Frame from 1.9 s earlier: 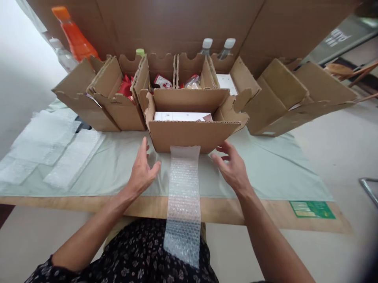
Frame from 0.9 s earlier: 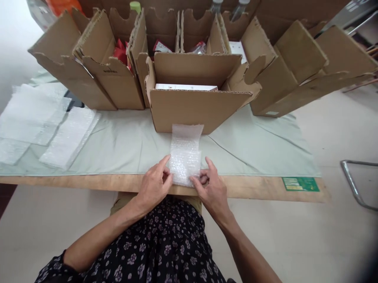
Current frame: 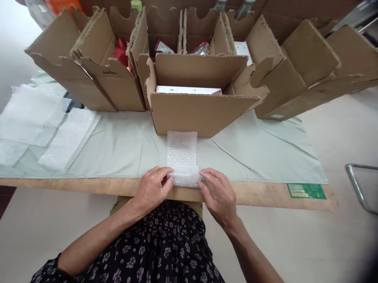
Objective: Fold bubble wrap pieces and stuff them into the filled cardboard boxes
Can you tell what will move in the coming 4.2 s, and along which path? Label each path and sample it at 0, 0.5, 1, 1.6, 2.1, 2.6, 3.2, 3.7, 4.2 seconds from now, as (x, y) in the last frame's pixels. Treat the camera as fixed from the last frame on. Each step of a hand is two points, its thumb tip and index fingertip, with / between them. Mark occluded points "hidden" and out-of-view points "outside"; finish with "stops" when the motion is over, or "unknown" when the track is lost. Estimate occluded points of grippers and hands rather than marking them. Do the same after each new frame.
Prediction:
long bubble wrap strip: (182, 164) (184, 167) (183, 158) (180, 172) (207, 154) (254, 74) (241, 86) (232, 96) (232, 96)
cardboard box with white carton: (198, 101) (198, 101) (198, 101) (198, 101) (198, 101) (198, 101) (198, 101) (198, 101) (196, 135)
left hand: (170, 176)/(175, 171) (170, 179)/(177, 173) (166, 168)/(163, 155) (180, 175)/(179, 168) (174, 159)/(178, 157) (174, 165)/(178, 162) (177, 168)/(181, 164) (157, 147)/(146, 123) (159, 167)/(152, 145)
right hand: (201, 181)/(196, 174) (195, 179)/(187, 171) (193, 170)/(188, 163) (193, 184)/(191, 172) (226, 162)/(225, 147) (274, 64)/(269, 66) unknown

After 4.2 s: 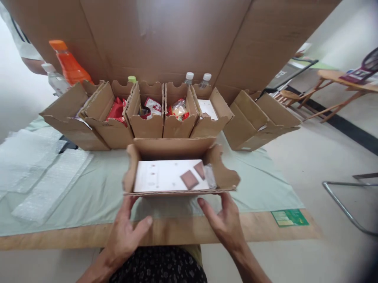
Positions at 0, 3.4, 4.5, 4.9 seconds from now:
cardboard box with white carton: (178, 173) (250, 158) (246, 140) (241, 129)
left hand: (146, 207)/(140, 184) (219, 185)/(217, 166) (217, 195)/(213, 172) (215, 195)/(217, 175)

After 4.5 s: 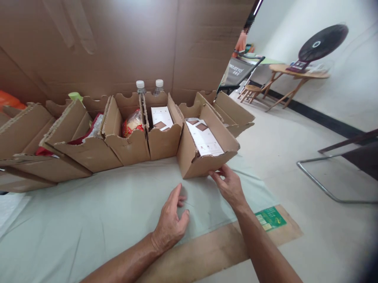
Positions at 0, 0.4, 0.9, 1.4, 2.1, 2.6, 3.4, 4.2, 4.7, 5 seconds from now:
cardboard box with white carton: (206, 143) (202, 132) (202, 128) (199, 124) stops
taped cardboard box with white carton: (163, 127) (163, 127) (163, 127) (163, 127) (164, 128) (227, 217) (145, 167) (137, 169) (131, 169) (129, 171)
left hand: (185, 211)/(179, 184) (183, 211)/(184, 188) (184, 211)/(185, 188) (184, 211)/(185, 187) (172, 197)/(169, 178) (139, 227)/(120, 196) (118, 200)/(110, 186) (108, 200)/(100, 190) (103, 199)/(92, 189) (102, 199)/(91, 192)
right hand: (211, 170)/(210, 165) (207, 155)/(207, 158) (195, 164)/(193, 156) (194, 167)/(191, 159) (169, 138)/(165, 136) outside/(341, 243) (169, 189)/(174, 177) (167, 194)/(169, 185) (163, 198)/(165, 186) (162, 198)/(163, 187)

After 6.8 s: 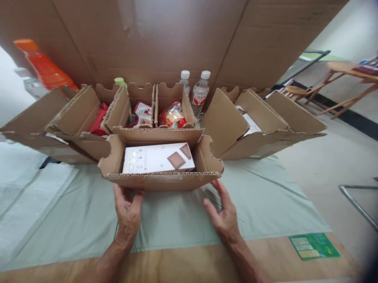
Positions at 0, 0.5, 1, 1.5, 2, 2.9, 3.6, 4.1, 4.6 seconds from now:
bubble wrap strip: (32, 206) (37, 192) (70, 203) (103, 256) (138, 239) (151, 225) (152, 230) (135, 235) (139, 239)
bubble wrap strip: hidden hidden hidden (84, 229) (27, 215) stops
left hand: (142, 186)/(131, 178) (60, 204)/(56, 193) (39, 233)/(37, 235) (51, 244)/(44, 258) (44, 226)/(31, 210) (130, 245)/(137, 232) (124, 245)/(130, 248) (102, 230)/(112, 231) (110, 225)/(117, 226)

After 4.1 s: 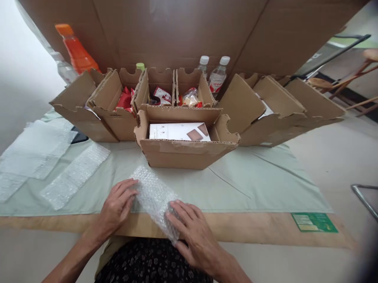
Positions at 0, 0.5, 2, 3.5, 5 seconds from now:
bubble wrap strip: (157, 200) (161, 203) (172, 202) (175, 222) (215, 136)
left hand: (131, 193)/(138, 195) (138, 189)/(143, 191) (162, 220)/(166, 205) (176, 232)/(178, 221) (165, 203)/(170, 201)
right hand: (180, 238)/(166, 216) (173, 241)/(167, 217) (187, 226)/(175, 223) (185, 214)/(184, 211) (219, 131)/(213, 127)

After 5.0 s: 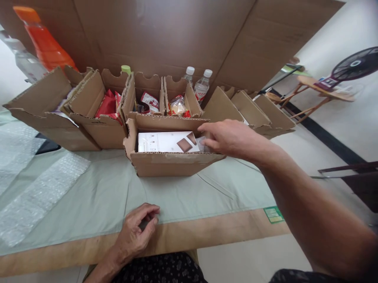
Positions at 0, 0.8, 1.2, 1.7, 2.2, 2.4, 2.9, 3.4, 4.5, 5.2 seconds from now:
taped cardboard box with white carton: (172, 149) (132, 176) (187, 175) (201, 166) (214, 152) (213, 141) (209, 120) stops
bubble wrap strip: (203, 144) (184, 170) hidden hidden hidden hidden hidden hidden hidden hidden
bubble wrap strip: (43, 198) (43, 198) (43, 198) (43, 198) (43, 198) (43, 198) (43, 198) (43, 198) (43, 198) (52, 184)
cardboard box with rice cracker bag: (180, 99) (180, 99) (180, 99) (180, 99) (180, 99) (180, 99) (180, 99) (184, 114) (196, 181) (183, 150)
left hand: (156, 216)/(161, 213) (123, 225)/(104, 197) (162, 233)/(147, 199) (194, 251)/(201, 213) (217, 230)/(223, 192) (224, 209)/(223, 175) (214, 186)/(215, 162) (146, 219)/(152, 204) (162, 225)/(154, 195) (66, 186)/(64, 179)
right hand: (207, 140)/(201, 136) (187, 208)/(192, 182) (224, 204)/(221, 187) (234, 164)/(234, 147) (246, 165)/(232, 151) (249, 167)/(236, 154) (230, 167)/(229, 158) (181, 127)/(176, 115) (221, 207)/(221, 202) (205, 197)/(203, 188)

